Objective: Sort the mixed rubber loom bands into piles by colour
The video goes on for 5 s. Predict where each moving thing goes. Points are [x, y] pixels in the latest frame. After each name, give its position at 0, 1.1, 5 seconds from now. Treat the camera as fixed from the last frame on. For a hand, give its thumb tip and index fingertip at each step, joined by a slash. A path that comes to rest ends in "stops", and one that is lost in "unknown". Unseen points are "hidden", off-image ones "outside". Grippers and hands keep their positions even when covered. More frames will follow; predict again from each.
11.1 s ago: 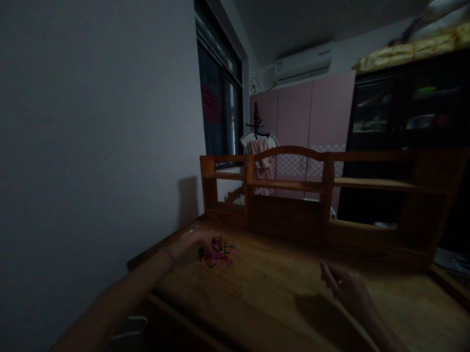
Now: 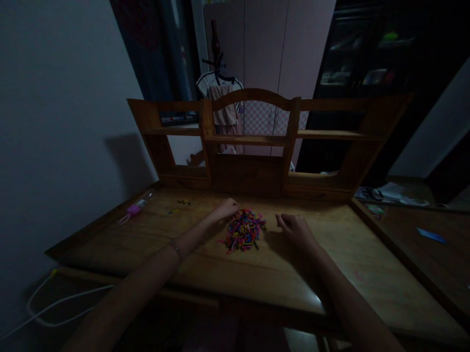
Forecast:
left hand: [240, 204]/[240, 210] [267, 209]/[264, 216] [191, 201]/[187, 199]

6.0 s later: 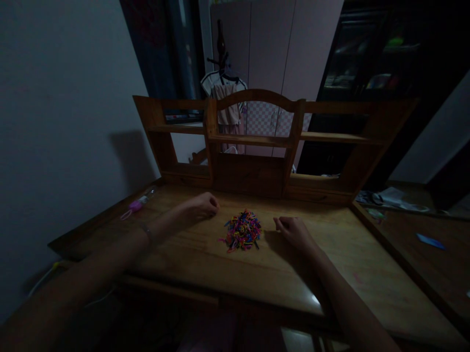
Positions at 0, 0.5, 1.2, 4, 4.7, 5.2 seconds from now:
clear bottle with pink cap: [142, 200] [142, 200] [142, 200] [180, 184] [281, 209] [275, 210]
left hand: [225, 213]/[222, 212] [239, 211]/[239, 209] [239, 218]/[234, 214] [188, 188]/[185, 187] [266, 208]/[268, 194] [246, 206]/[254, 206]
right hand: [276, 220]/[280, 232] [277, 219]/[279, 231] [277, 219]/[278, 231] [276, 219]/[276, 224] [282, 218]/[286, 212] [277, 219]/[282, 210]

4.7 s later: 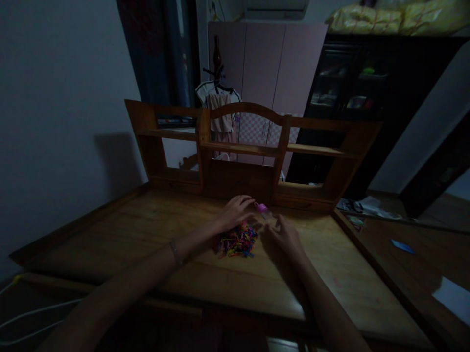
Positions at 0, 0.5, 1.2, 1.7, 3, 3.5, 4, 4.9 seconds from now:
pile of multicoloured loom bands: [238, 241] [238, 241] [238, 241] [238, 241] [238, 241] [238, 241] [238, 241] [228, 238]
left hand: [254, 215]/[257, 202] [235, 213]/[242, 213] [234, 214]/[242, 221] [233, 215]/[238, 222] [233, 216]/[236, 221] [233, 218]/[236, 223] [233, 219]/[236, 224] [232, 215]/[235, 220]
right hand: [270, 225]/[273, 219] [264, 226]/[270, 218] [263, 222]/[265, 214] [265, 221]/[266, 216] [267, 224]/[271, 218] [261, 227]/[267, 218] [262, 224]/[269, 217] [234, 242]/[233, 226]

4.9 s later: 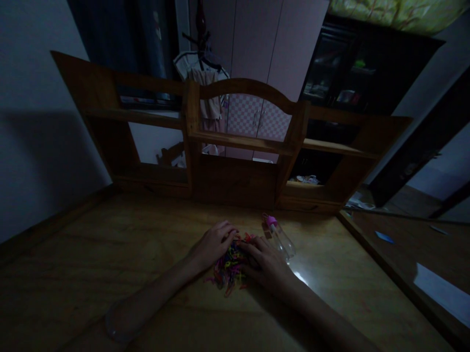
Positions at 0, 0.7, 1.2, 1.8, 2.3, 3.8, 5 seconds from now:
left hand: [236, 231]/[240, 235] [241, 248]/[248, 241] [242, 244]/[243, 246] [235, 238]/[244, 239] [241, 237]/[243, 240] [244, 238]/[240, 246] [239, 234]/[241, 240]
right hand: [242, 267]/[238, 245] [251, 255]/[247, 239] [245, 268]/[244, 243] [257, 250]/[250, 242] [256, 252]/[251, 244] [257, 249]/[253, 248] [257, 250]/[249, 243]

